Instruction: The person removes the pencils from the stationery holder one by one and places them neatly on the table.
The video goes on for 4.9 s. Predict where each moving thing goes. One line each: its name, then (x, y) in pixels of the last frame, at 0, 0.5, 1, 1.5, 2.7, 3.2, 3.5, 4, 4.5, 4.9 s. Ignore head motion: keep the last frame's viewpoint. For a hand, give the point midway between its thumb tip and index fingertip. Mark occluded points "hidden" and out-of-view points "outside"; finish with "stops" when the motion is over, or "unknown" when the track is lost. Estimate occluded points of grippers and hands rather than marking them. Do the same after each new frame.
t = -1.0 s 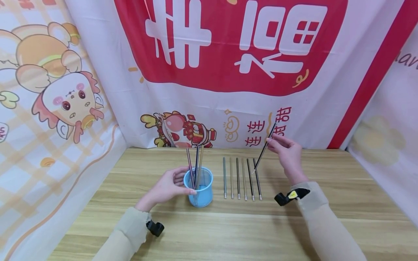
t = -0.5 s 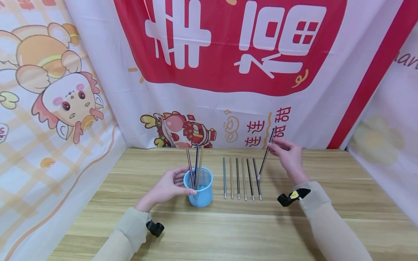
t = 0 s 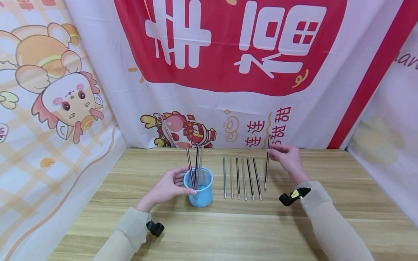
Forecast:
black pencil: (267, 162) (268, 172) (266, 177) stops
right hand: (265, 147) (262, 157) (261, 162) (259, 165) (258, 166) (258, 166) (259, 165) (256, 149) (241, 145) (227, 149)

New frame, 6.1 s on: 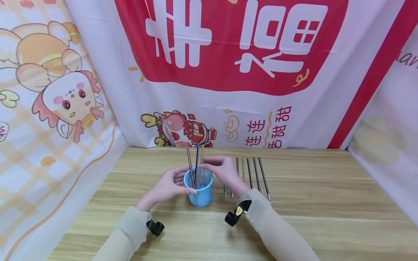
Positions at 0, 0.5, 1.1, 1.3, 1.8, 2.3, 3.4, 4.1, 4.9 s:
yellow pencil: (201, 165) (201, 166) (202, 165) (204, 164) (208, 161) (212, 160) (235, 153) (253, 151) (267, 163)
right hand: (199, 161) (198, 160) (200, 159) (201, 158) (207, 151) (217, 143) (241, 134) (255, 139) (271, 148)

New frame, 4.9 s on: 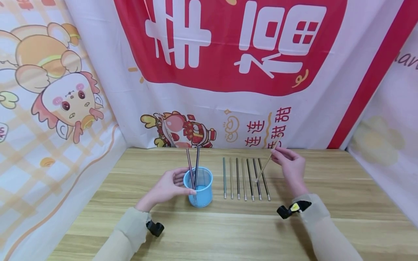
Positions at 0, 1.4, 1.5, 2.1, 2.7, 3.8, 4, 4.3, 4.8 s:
yellow pencil: (266, 164) (274, 172) (273, 174) (272, 179) stops
right hand: (270, 148) (269, 159) (268, 162) (266, 166) (267, 164) (247, 143) (241, 143) (225, 146) (206, 157)

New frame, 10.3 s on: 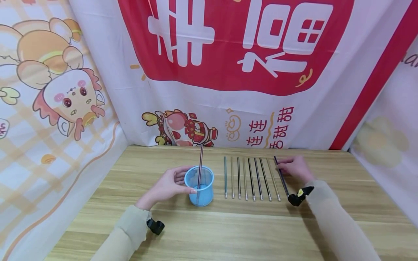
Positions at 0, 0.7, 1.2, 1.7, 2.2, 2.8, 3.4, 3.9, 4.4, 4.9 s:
right hand: (273, 164) (274, 165) (274, 160) (270, 132) (249, 127) (209, 150) (200, 162) (198, 160) (196, 160) (200, 154)

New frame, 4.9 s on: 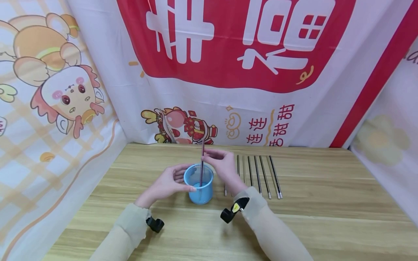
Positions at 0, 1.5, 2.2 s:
red striped pencil: (202, 161) (279, 143) hidden
right hand: (200, 153) (277, 126) unknown

